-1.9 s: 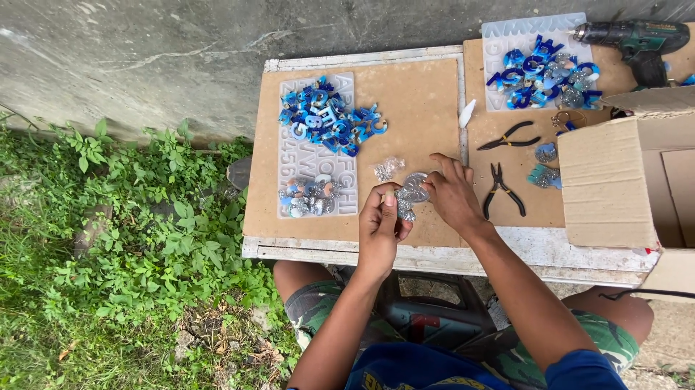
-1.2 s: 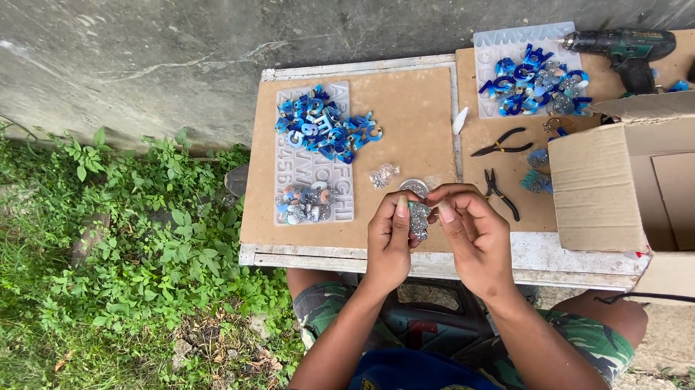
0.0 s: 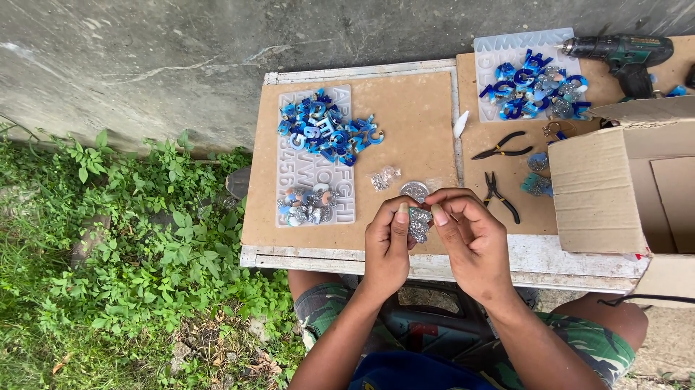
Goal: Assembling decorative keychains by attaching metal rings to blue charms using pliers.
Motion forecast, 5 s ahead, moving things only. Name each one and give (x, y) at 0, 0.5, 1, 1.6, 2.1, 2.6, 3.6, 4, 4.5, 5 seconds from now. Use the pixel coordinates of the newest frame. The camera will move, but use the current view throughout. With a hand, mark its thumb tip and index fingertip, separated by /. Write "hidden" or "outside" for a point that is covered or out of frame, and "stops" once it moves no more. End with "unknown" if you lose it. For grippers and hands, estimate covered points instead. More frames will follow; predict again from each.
teal and silver glitter resin charm: (418, 224) (418, 222) (422, 216) (420, 216) (417, 217) (419, 220) (416, 216) (415, 213) (419, 219) (412, 209)
left hand: (398, 209)/(417, 210) (403, 211)/(420, 203) (410, 214)/(420, 204) (413, 216)/(417, 213) (409, 219)/(413, 210) (413, 224)/(413, 214) (408, 215)/(415, 222) (413, 217)/(409, 214) (418, 223)/(416, 216) (402, 212)/(406, 206)
right hand: (435, 212)/(430, 221) (442, 209)/(437, 217) (437, 203)/(433, 214) (429, 208)/(425, 217) (428, 206)/(422, 217) (437, 204)/(429, 214) (430, 206)/(427, 220) (426, 202)/(424, 221) (431, 205)/(429, 224) (440, 207)/(441, 197)

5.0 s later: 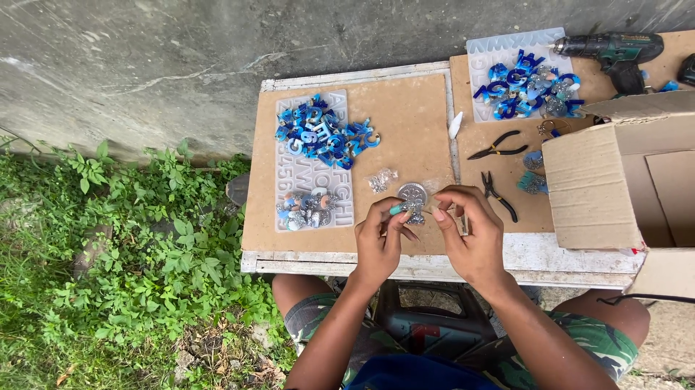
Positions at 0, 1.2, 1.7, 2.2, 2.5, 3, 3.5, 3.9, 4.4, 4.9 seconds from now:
teal and silver glitter resin charm: (408, 210) (421, 215) (422, 212) (417, 211) (420, 220) (420, 223) (421, 219) (419, 216) (408, 207) (412, 208)
left hand: (399, 213)/(402, 207) (413, 218)/(418, 211) (418, 217)/(418, 208) (416, 217)/(412, 209) (409, 212)/(421, 208) (415, 218)/(424, 212) (416, 218)/(421, 210) (411, 215)/(417, 205) (403, 210)/(407, 204) (410, 209)/(412, 201)
right hand: (436, 207)/(437, 197) (435, 203)/(436, 204) (435, 204)/(433, 204) (434, 203)/(428, 193) (440, 213)/(437, 197) (436, 209)/(438, 208) (440, 208)/(440, 205) (436, 207)/(436, 199) (474, 212)/(501, 207) (492, 206)/(502, 207)

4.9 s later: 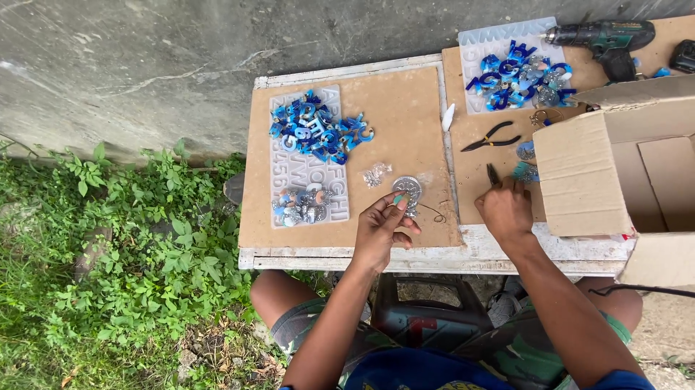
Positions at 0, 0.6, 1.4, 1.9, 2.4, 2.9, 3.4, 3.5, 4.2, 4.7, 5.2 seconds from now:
teal and silver glitter resin charm: (405, 202) (400, 197) (402, 196) (400, 196) (402, 198) (402, 199) (403, 198) (405, 197) (402, 193) (403, 186) (407, 191)
black and yellow long-nose pliers: (496, 182) (496, 182) (456, 188) (429, 209) (424, 211) (425, 213) (425, 214) (423, 213) (424, 212) (428, 216) (430, 215)
left hand: (403, 202)/(405, 195) (397, 196)/(399, 189) (398, 197)/(405, 189) (398, 197)/(401, 188) (400, 201)/(403, 192) (401, 201)/(404, 193) (407, 207)/(404, 193) (403, 204)/(406, 192) (398, 204)/(390, 180) (406, 195)/(394, 171) (415, 195)/(407, 174)
right hand: (487, 199)/(497, 199) (510, 185)/(509, 194) (488, 198)/(462, 217) (426, 226)/(424, 221) (425, 231)/(429, 232) (427, 231)/(431, 235) (426, 231)/(428, 233) (427, 232)/(429, 237) (425, 227)/(428, 233) stops

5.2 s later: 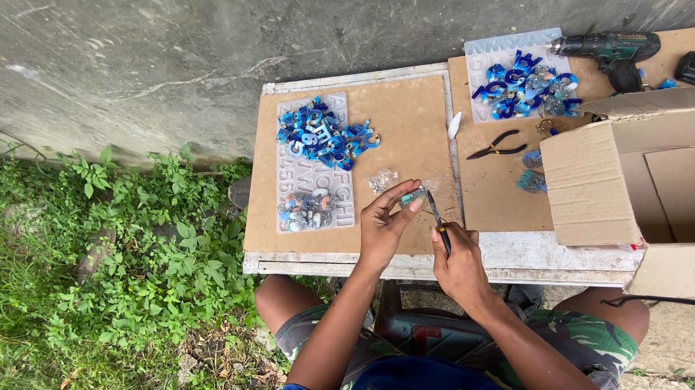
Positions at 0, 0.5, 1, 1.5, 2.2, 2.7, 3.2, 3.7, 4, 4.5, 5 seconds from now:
left hand: (422, 201)/(413, 180) (419, 200)/(410, 185) (420, 205)/(421, 191) (409, 195)/(398, 180) (401, 194)/(399, 178) (397, 194)/(409, 195) (401, 196)/(414, 199) (401, 197)/(413, 200) (404, 198)/(413, 199) (413, 205)/(409, 187) (410, 196)/(403, 183)

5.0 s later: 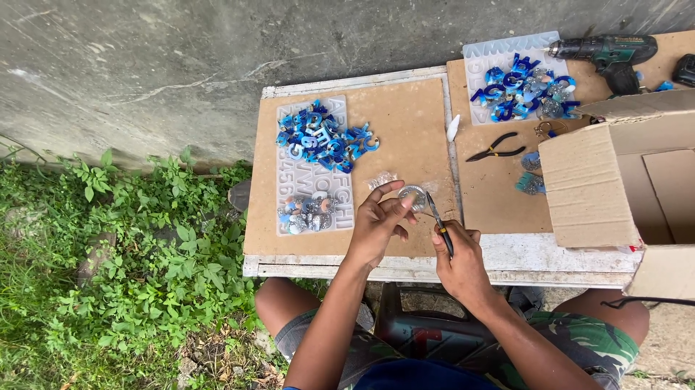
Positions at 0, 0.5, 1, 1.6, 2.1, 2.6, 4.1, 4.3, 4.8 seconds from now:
left hand: (410, 198)/(402, 185) (402, 191)/(402, 187) (413, 201)/(406, 179) (407, 191)/(407, 184) (427, 214)/(419, 180) (412, 190)/(417, 207) (414, 194)/(417, 216) (421, 217)/(417, 209) (398, 189)/(403, 189)

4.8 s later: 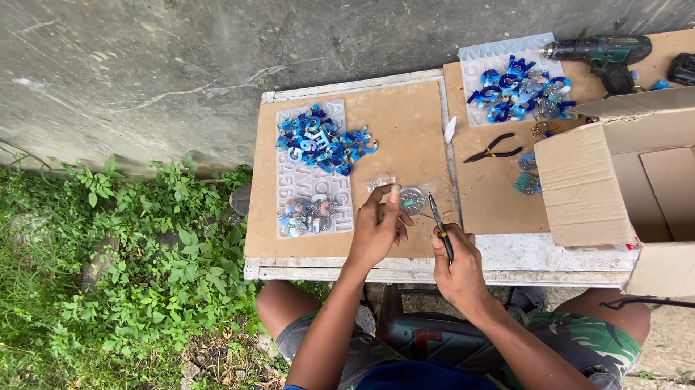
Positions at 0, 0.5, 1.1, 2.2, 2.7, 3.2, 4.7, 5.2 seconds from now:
teal and silver glitter resin charm: (412, 202) (411, 194) (415, 202) (411, 194) (419, 201) (412, 195) (407, 215) (410, 214)
left hand: (395, 191)/(401, 191) (415, 201)/(409, 168) (409, 197)/(396, 181) (414, 198)/(402, 177) (417, 204)/(426, 192) (410, 203)/(413, 183) (406, 209)/(412, 207) (407, 208)/(413, 201)
right hand: (439, 237)/(433, 241) (435, 236)/(430, 242) (435, 236)/(432, 241) (436, 242)/(434, 248) (436, 240)/(433, 245) (442, 237)/(429, 240) (431, 249)/(445, 244) (431, 249)/(445, 245)

